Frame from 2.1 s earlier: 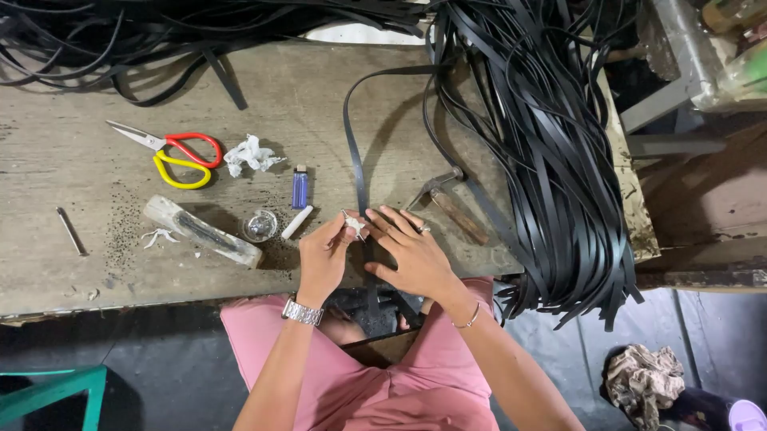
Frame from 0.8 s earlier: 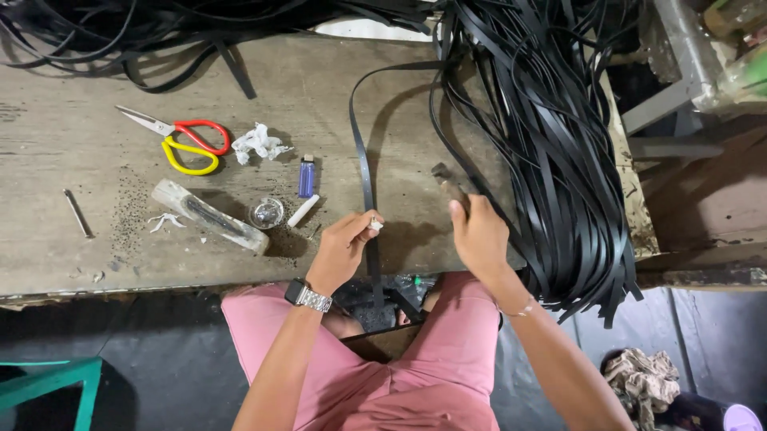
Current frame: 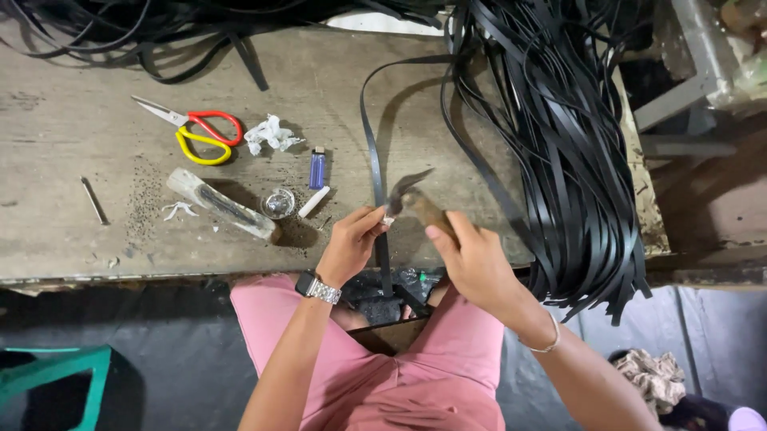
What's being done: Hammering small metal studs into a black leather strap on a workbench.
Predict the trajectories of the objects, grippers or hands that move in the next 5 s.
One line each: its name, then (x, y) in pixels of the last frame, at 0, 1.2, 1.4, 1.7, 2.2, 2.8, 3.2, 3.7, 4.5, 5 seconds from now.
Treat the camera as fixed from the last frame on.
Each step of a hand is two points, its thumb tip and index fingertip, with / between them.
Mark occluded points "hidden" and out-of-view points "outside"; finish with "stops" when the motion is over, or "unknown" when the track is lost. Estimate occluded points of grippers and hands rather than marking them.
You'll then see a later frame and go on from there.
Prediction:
wooden-handled claw hammer: (428, 213) (460, 192) (460, 192) (460, 192) (460, 190) (419, 212) (419, 207) (463, 183) (465, 191) (465, 191)
thin metal punch wrapped in white: (388, 220) (366, 206) (368, 206) (370, 207) (376, 213) (383, 216) (383, 216) (381, 215) (366, 205) (372, 209)
left hand: (381, 223)/(390, 210) (363, 207)/(365, 192) (368, 208)/(370, 195) (369, 208)/(371, 194) (371, 215)/(378, 200) (371, 218)/(383, 204) (371, 217)/(382, 199) (374, 218)/(382, 202) (361, 204)/(365, 192) (366, 210)/(371, 198)
right hand: (429, 235)/(439, 225) (375, 250)/(382, 213) (374, 250)/(382, 213) (375, 251)/(382, 213) (443, 209)/(465, 184) (407, 233)/(426, 236) (408, 235)/(428, 225) (442, 201)/(452, 184) (376, 246)/(383, 222) (381, 244)/(387, 213)

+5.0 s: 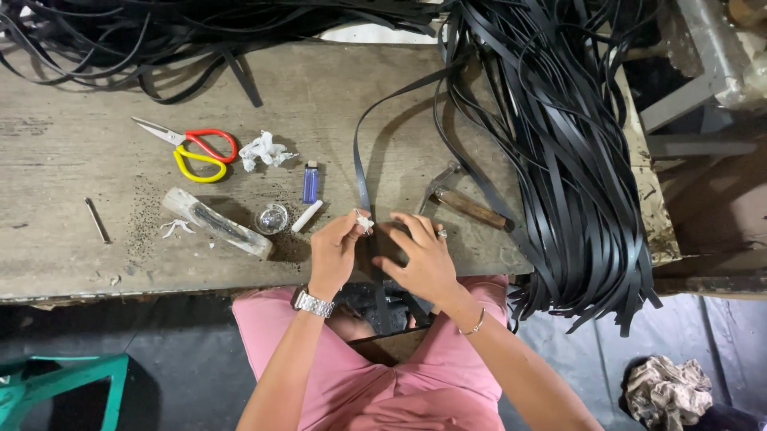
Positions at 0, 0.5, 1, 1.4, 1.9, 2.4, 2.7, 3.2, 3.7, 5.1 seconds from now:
wooden-handled claw hammer: (458, 201) (450, 201) (412, 221) (429, 211) (453, 198) stops
left hand: (359, 224)/(363, 212) (369, 233)/(375, 218) (368, 235)/(377, 217) (369, 235)/(375, 218) (368, 234)/(373, 220) (342, 219)/(340, 201) (352, 221)/(350, 202) (360, 225)/(361, 208) (359, 227)/(357, 205) (366, 231)/(373, 214)
right hand: (375, 258)/(380, 226) (448, 206)/(463, 201) (406, 245)/(415, 228) (418, 231)/(431, 216) (381, 249)/(385, 227) (370, 269)/(373, 229) (369, 269)/(372, 229) (376, 257)/(388, 231) (371, 260)/(377, 228) (444, 221)/(467, 198)

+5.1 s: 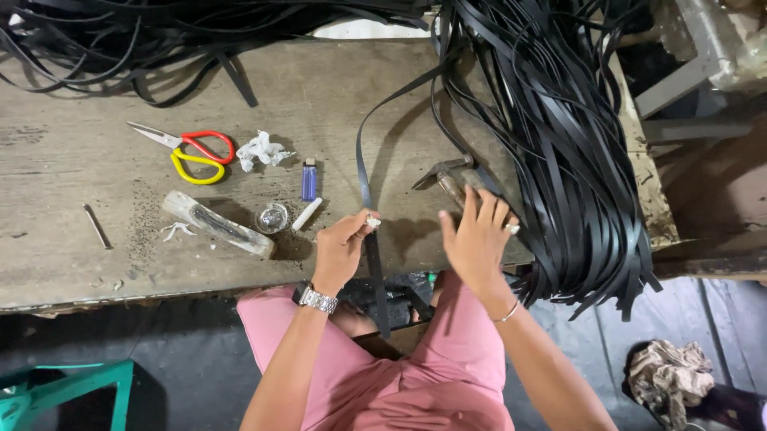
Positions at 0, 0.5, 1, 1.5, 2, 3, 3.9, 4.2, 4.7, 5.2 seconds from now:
wooden-handled claw hammer: (454, 190) (420, 217) (416, 212) (449, 190) (449, 190) (449, 190) (428, 206) (441, 212) (451, 192) (448, 191)
thin metal punch wrapped in white: (373, 223) (376, 224) (376, 224) (376, 225) (355, 218) (360, 214) (373, 219) (374, 221) (375, 222) (357, 217)
left hand: (366, 226)/(372, 209) (369, 229)/(370, 208) (368, 228)/(370, 209) (371, 230)/(372, 214) (348, 220)/(344, 205) (356, 218)/(356, 201) (370, 225)/(371, 206) (368, 225)/(370, 207) (368, 227)/(373, 208) (354, 217)/(361, 219)
right hand: (443, 214)/(466, 190) (423, 240)/(434, 241) (422, 233)/(429, 230) (412, 225)/(414, 206) (368, 256)/(369, 218) (373, 263)/(370, 221) (423, 225)/(446, 238) (443, 235)/(448, 236) (450, 208)/(464, 195) (370, 255)/(371, 218)

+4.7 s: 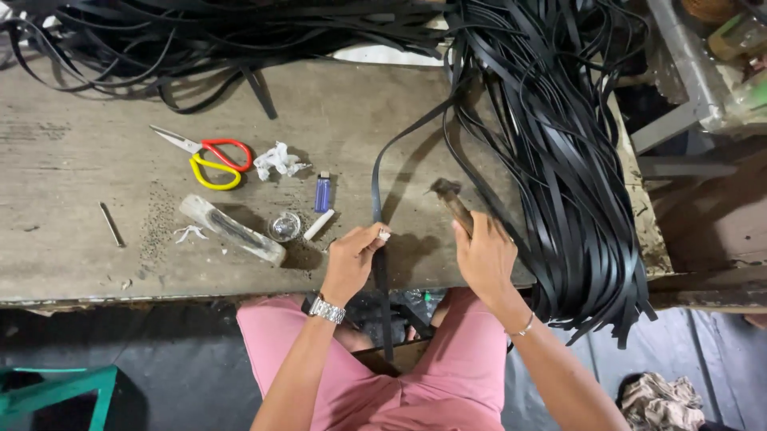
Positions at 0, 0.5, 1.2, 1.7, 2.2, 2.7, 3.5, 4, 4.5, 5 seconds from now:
thin metal punch wrapped in white: (383, 236) (368, 229) (363, 228) (367, 229) (374, 231) (376, 234) (379, 232) (364, 232) (355, 285) (338, 311)
long black leather strap: (375, 176) (374, 178) (378, 179) (378, 178) (378, 178) (378, 178) (378, 178) (393, 179) (437, 200) (388, 210)
left hand: (376, 240)/(383, 222) (365, 229)/(372, 231) (358, 234)/(355, 216) (362, 234)/(360, 215) (369, 237)/(370, 219) (371, 238)/(378, 220) (375, 239)/(380, 221) (358, 237)/(357, 222) (354, 281)/(370, 283) (354, 298)/(358, 301)
right hand: (457, 226)/(470, 215) (377, 267)/(380, 232) (381, 279)/(377, 234) (384, 279)/(376, 235) (393, 253)/(395, 220) (450, 241)/(458, 231) (446, 226)/(462, 217) (368, 272)/(381, 242) (404, 276)/(385, 259) (361, 286)/(364, 252)

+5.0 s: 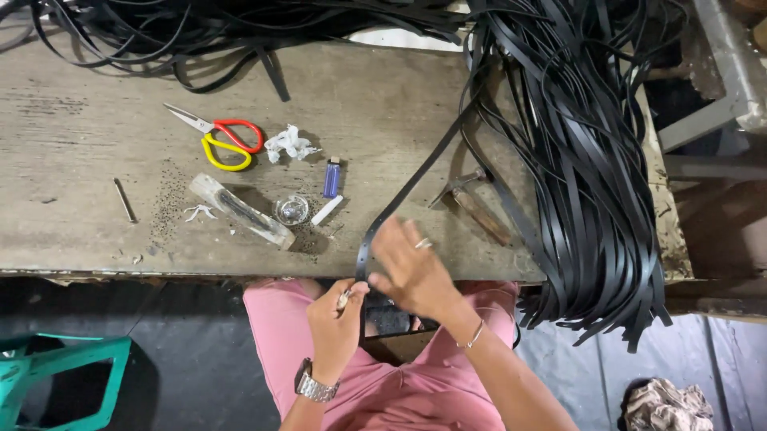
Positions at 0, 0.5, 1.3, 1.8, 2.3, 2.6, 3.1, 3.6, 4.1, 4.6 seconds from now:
thin metal punch wrapped in white: (344, 298) (385, 324) (382, 318) (354, 256) (372, 213) (374, 217) (362, 214) (365, 213) (372, 214) (374, 216)
long black leather strap: (399, 199) (437, 202) (381, 190) (383, 182) (383, 175) stops
left hand: (360, 286)/(365, 290) (401, 316)/(403, 323) (393, 311)/(391, 322) (357, 257)/(374, 255) (372, 214)/(375, 203) (382, 218)/(379, 207) (371, 211)/(364, 203) (364, 213)/(364, 205) (373, 215)/(376, 209) (378, 217)/(380, 209)
right hand: (368, 274)/(372, 240) (449, 183)/(431, 184) (386, 251)/(383, 221) (385, 263)/(386, 220) (385, 263)/(386, 220) (383, 262)/(387, 221) (383, 263)/(385, 219) (383, 270)/(384, 221) stops

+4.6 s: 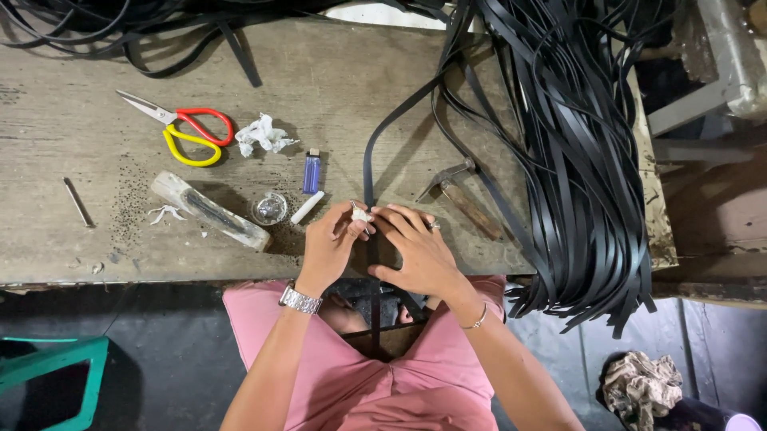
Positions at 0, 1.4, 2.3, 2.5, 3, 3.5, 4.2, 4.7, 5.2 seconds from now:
wooden-handled claw hammer: (459, 199) (419, 228) (460, 200) (460, 200) (460, 200) (464, 200) (447, 227) (461, 200) (462, 200)
thin metal punch wrapped in white: (360, 215) (378, 231) (340, 209) (356, 212) (362, 216) (370, 222) (376, 226) (374, 225) (337, 206)
left hand: (364, 217)/(366, 208) (375, 237)/(379, 218) (336, 207)/(338, 195) (354, 217)/(348, 198) (365, 218)/(364, 203) (367, 228)/(370, 209) (370, 231)/(371, 210) (371, 230)/(374, 211) (330, 210)/(338, 198)
right hand: (371, 272)/(373, 222) (414, 261)/(429, 242) (369, 251)/(370, 212) (369, 259)/(371, 215) (368, 257)/(373, 217) (462, 213)/(482, 202) (410, 242)/(437, 228) (459, 215)/(465, 194) (369, 257)/(368, 222)

